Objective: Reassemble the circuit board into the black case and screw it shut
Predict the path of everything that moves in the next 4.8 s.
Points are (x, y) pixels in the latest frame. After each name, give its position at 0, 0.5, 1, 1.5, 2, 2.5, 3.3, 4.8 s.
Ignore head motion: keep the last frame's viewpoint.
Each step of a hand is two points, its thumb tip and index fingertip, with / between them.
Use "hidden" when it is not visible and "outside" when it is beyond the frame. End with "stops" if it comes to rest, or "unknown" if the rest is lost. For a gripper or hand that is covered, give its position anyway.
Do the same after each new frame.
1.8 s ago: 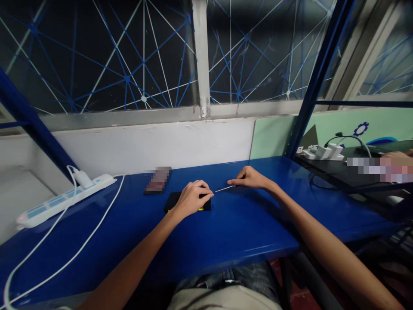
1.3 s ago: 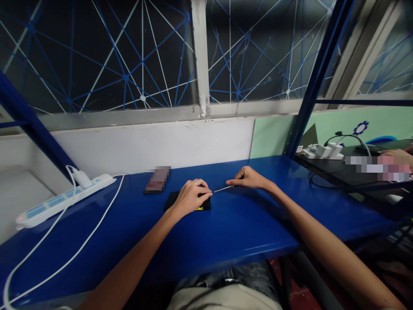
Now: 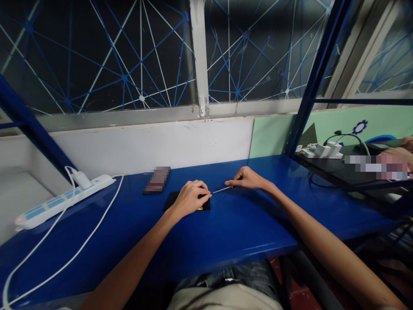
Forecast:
screwdriver with black and yellow handle: (233, 186) (232, 187) (234, 191) (233, 192) (232, 192) (232, 192) (232, 194) (229, 194)
left hand: (211, 195)/(213, 198) (214, 202)/(216, 189) (212, 209)/(214, 187) (213, 207)/(213, 187) (212, 204)/(212, 186) (213, 204)/(212, 187) (212, 204)/(212, 188) (211, 208)/(212, 184)
right hand: (226, 184)/(237, 190) (226, 185)/(237, 190) (227, 190)/(236, 196) (227, 192)/(236, 195) (232, 197)/(235, 195) (232, 200)/(233, 194) (229, 194)/(234, 198) (228, 199)/(233, 196)

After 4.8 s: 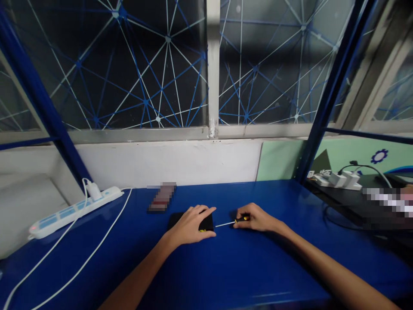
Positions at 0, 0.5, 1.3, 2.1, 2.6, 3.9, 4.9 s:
left hand: (215, 236)/(218, 209) (215, 233)/(217, 210) (216, 233)/(219, 209) (216, 233)/(219, 209) (215, 235)/(219, 211) (216, 245)/(222, 210) (216, 245)/(222, 212)
right hand: (235, 228)/(240, 225) (236, 232)/(240, 223) (236, 227)/(244, 228) (235, 227)/(241, 229) (236, 229)/(242, 230) (236, 219)/(246, 227) (234, 217)/(244, 224)

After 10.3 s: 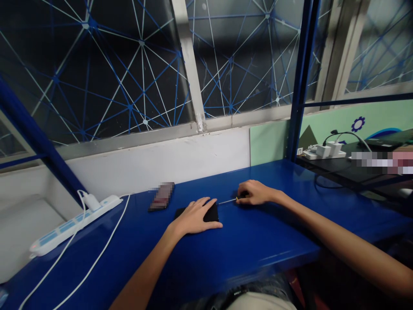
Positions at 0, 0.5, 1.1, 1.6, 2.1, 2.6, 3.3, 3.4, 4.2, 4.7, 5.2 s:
screwdriver with black and yellow handle: (237, 199) (237, 199) (237, 198) (238, 197) (239, 196) (238, 196) (239, 194) (240, 191) (241, 206) stops
left hand: (222, 226)/(218, 199) (222, 226)/(217, 199) (222, 227)/(218, 199) (225, 223)/(222, 205) (226, 223)/(221, 202) (226, 220)/(221, 203) (226, 219)/(223, 202) (226, 219)/(223, 202) (222, 224)/(219, 200) stops
right hand: (238, 203)/(240, 200) (237, 203)/(239, 200) (238, 206)/(241, 199) (238, 204)/(242, 199) (239, 204)/(244, 198) (239, 203)/(243, 199) (239, 200)/(244, 196) (239, 198)/(245, 195) (244, 209)/(248, 213) (243, 210)/(248, 214) (241, 216)/(250, 211)

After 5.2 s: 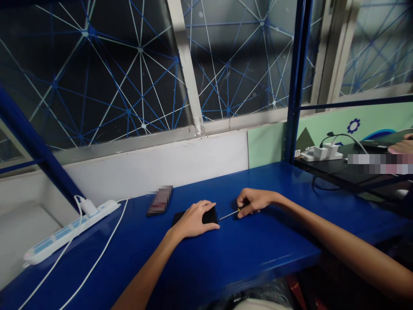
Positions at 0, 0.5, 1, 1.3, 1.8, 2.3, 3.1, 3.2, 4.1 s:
right hand: (240, 220)/(249, 215) (233, 208)/(242, 213) (235, 217)/(244, 214) (231, 211)/(242, 215) (231, 212)/(243, 215) (233, 218)/(241, 213) (232, 213)/(241, 212) (233, 215)/(240, 211) (236, 219)/(238, 210)

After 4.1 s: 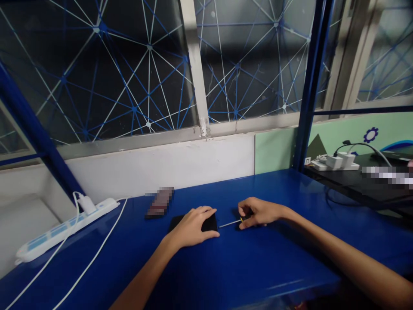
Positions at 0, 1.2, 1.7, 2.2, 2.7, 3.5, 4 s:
left hand: (221, 235)/(218, 210) (221, 235)/(219, 211) (221, 235)/(219, 210) (221, 235)/(219, 210) (221, 235)/(219, 210) (221, 235)/(221, 213) (222, 229)/(222, 228)
right hand: (242, 231)/(244, 220) (240, 225)/(250, 227) (242, 233)/(243, 224) (242, 229)/(249, 222) (239, 223)/(244, 222) (244, 232)/(245, 221) (245, 228)/(248, 220)

